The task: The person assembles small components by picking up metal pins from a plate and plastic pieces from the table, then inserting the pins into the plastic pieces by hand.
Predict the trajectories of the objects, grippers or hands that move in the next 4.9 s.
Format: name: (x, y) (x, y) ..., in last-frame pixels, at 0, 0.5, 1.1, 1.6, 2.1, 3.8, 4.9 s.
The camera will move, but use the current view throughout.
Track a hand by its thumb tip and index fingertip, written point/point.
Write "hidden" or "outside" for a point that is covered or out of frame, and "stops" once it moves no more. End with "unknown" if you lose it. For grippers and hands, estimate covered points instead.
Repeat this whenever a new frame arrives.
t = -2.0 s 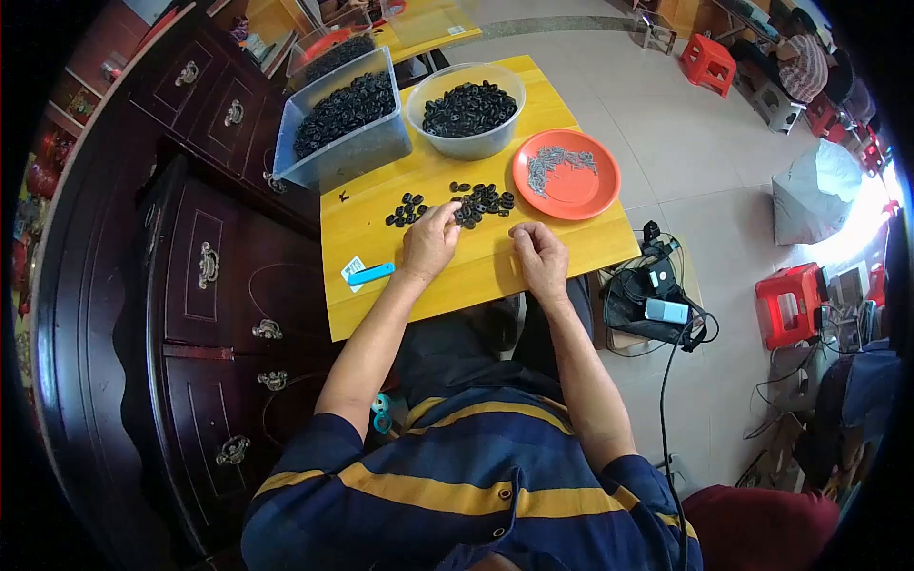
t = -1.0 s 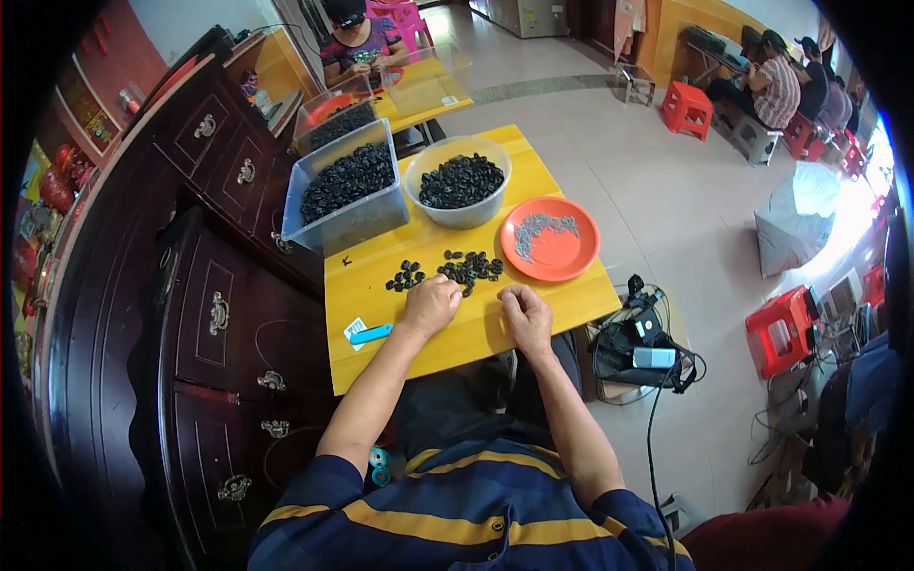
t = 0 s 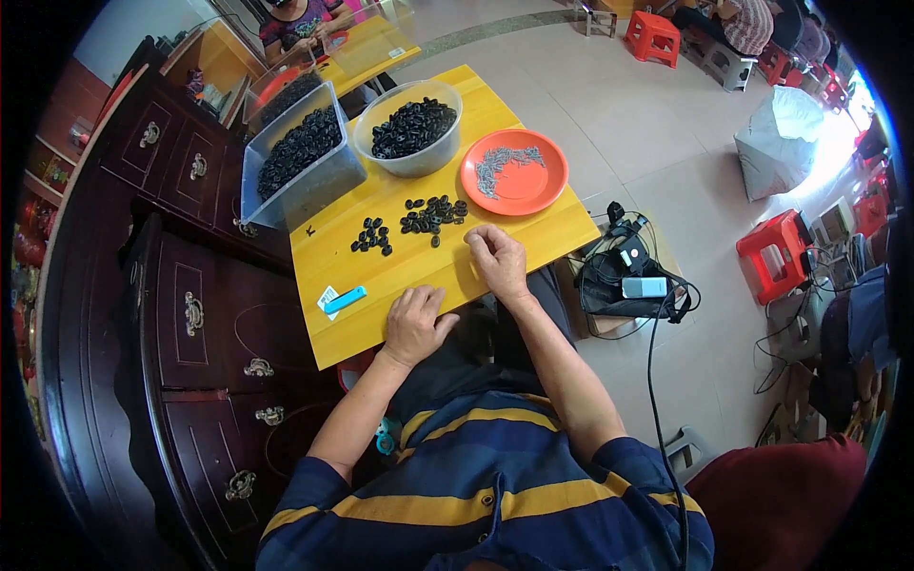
black oval plastic piece: hidden (444, 267) (481, 240) hidden hidden (462, 256) (468, 249)
left hand: (449, 309)/(442, 293) (441, 267)/(443, 262) (477, 233)/(483, 230) (497, 178)/(496, 175) (501, 176)/(499, 171) (449, 255)/(448, 242) (426, 249)/(427, 236)
right hand: (473, 236)/(473, 237) (467, 245)/(460, 250) (488, 234)/(487, 239) (474, 252)/(474, 248) (474, 252)/(474, 248) (466, 262)/(464, 256) (469, 251)/(469, 245)

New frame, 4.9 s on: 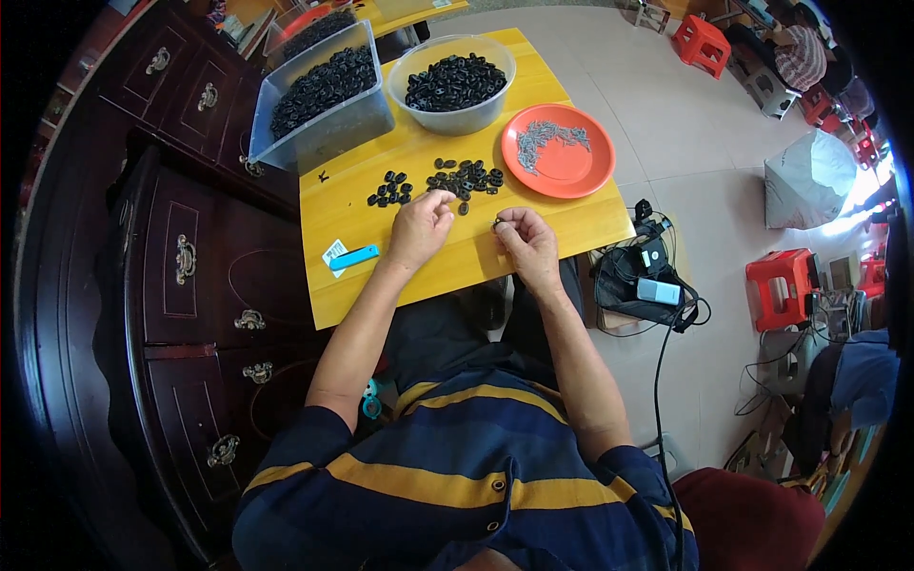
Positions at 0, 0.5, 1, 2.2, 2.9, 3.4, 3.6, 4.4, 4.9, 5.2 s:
black oval plastic piece: (497, 223) (501, 212) (505, 201) (484, 221) (481, 222) (477, 223) (476, 222) (480, 220) stops
black oval plastic piece: (463, 208) (455, 207) (499, 240) (470, 218) (467, 219) (471, 223) (472, 221) (479, 218) stops
left hand: (451, 215)/(454, 201) (457, 211)/(458, 203) (492, 241)/(494, 236) (468, 226)/(470, 211) (466, 227)/(468, 209) (469, 233)/(474, 214) (469, 231)/(478, 214) (482, 229)/(484, 203) (489, 231)/(489, 209) (489, 233)/(488, 211)
right hand: (499, 225)/(499, 219) (490, 226)/(489, 220) (504, 202)/(505, 197) (490, 218)/(489, 212) (485, 223)/(484, 217) (483, 225)/(481, 219) (483, 225)/(479, 221) (492, 215)/(485, 219) stops

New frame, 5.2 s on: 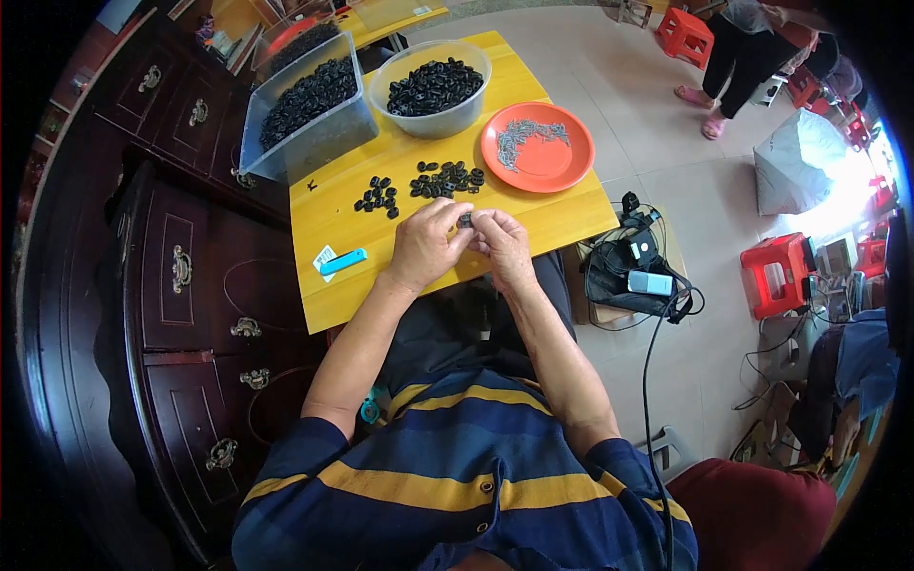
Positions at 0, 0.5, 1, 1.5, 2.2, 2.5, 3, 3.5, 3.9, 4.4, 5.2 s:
black oval plastic piece: (466, 220) (463, 220) (434, 227) (394, 202) (401, 198) stops
black oval plastic piece: (464, 220) (461, 220) (434, 227) (394, 202) (401, 198) stops
black oval plastic piece: hidden hidden hidden hidden (449, 196) (449, 196) (450, 204) (466, 216) (473, 216) (466, 217) (486, 176)
left hand: (471, 231)/(469, 209) (464, 226)/(465, 211) (442, 235)/(441, 219) (402, 214)/(398, 197) (440, 218)/(439, 203) (446, 210)/(448, 194) (451, 207)/(448, 204) (460, 217)/(462, 214) (466, 223)/(470, 214) (460, 220)/(460, 213) (473, 195)/(471, 191)
right hand: (478, 213)/(472, 222) (476, 214)/(469, 224) (466, 224)/(460, 232) (461, 226)/(456, 235) (469, 223)/(463, 232) (471, 224)/(464, 233) (473, 224)/(467, 231) (474, 220)/(469, 224) (480, 217)/(473, 225) (476, 218)/(469, 218) (476, 221)/(473, 213)

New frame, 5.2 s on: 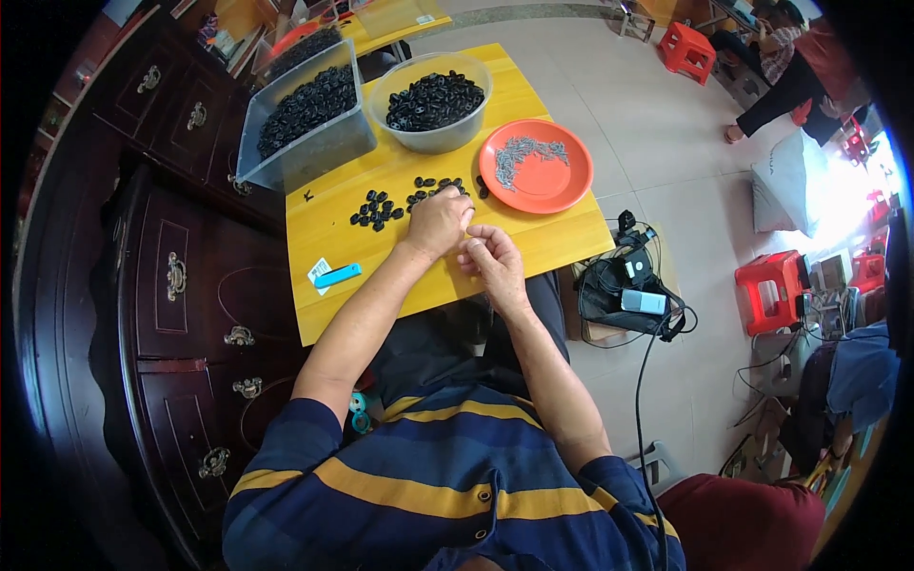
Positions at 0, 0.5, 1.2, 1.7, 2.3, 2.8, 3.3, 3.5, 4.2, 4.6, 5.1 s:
black oval plastic piece: hidden (482, 232) (471, 236) (472, 240) (478, 235) (464, 243) (463, 242) (462, 241) (461, 241) (464, 242) (477, 233)
left hand: (470, 212)/(468, 208) (474, 232)/(476, 228) (507, 167)/(507, 165) (515, 170)/(510, 167) (472, 206)/(473, 202) (446, 237)/(445, 228) (447, 236)/(447, 225) (449, 237)/(449, 226) (450, 238)/(451, 226) (451, 237)/(455, 218) (459, 223)/(463, 212)
right hand: (472, 240)/(469, 231) (490, 227)/(476, 233) (475, 238)/(470, 228) (473, 240)/(471, 235) (482, 234)/(480, 228) (466, 243)/(466, 238) (465, 244)/(464, 239) (465, 245)/(463, 240) (463, 245)/(462, 241) (466, 243)/(465, 239) (479, 234)/(479, 228)

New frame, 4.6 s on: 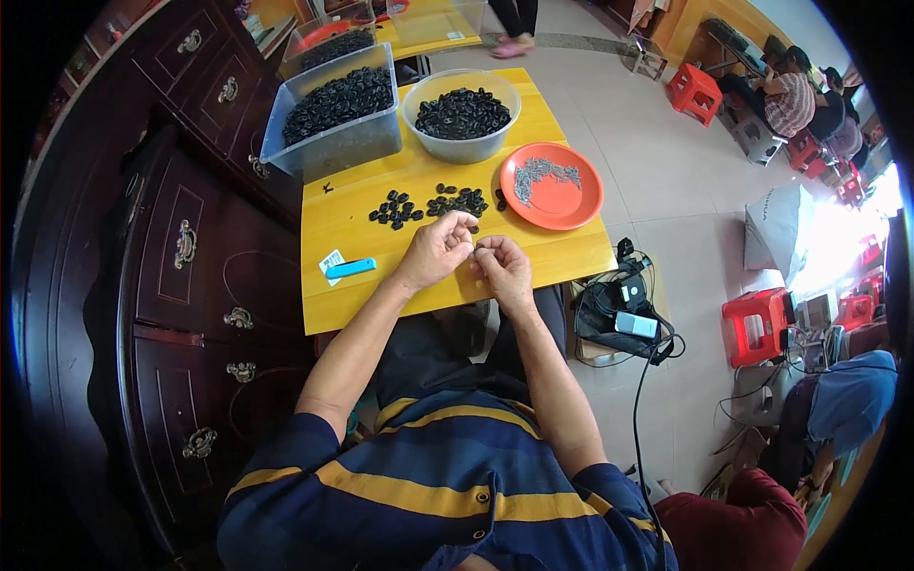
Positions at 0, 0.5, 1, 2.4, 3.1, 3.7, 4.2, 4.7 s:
black oval plastic piece: (473, 228) (476, 228) (476, 250) (471, 238) (476, 242) (485, 239) stops
left hand: (467, 242)/(473, 224) (473, 230)/(478, 221) (472, 252)/(471, 244) (465, 242)/(470, 230) (470, 243)/(480, 233) (485, 246)/(489, 225) (487, 245)/(490, 230) (487, 245)/(488, 234)
right hand: (480, 250)/(478, 246) (493, 242)/(493, 237) (494, 241)/(495, 236) (484, 245)/(484, 240) (484, 243)/(479, 242) (494, 239)/(490, 238) stops

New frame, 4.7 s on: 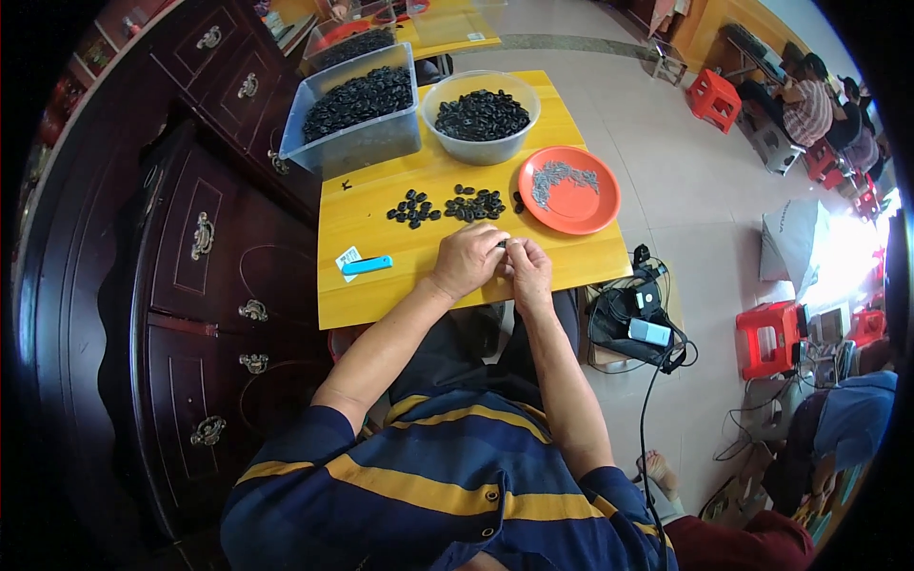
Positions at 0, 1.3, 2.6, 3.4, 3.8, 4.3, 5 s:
handful of black plastic pieces: (413, 210) (416, 210) (451, 279) hidden hidden hidden hidden
left hand: (503, 248)/(504, 237) (449, 219)/(418, 184) (471, 284)/(472, 261) (482, 307)/(487, 280) (480, 304)/(481, 282) (480, 325)/(485, 312) (487, 354)/(494, 337)
right hand: (511, 239)/(507, 247) (470, 320)/(459, 325) (472, 290)/(444, 293) stops

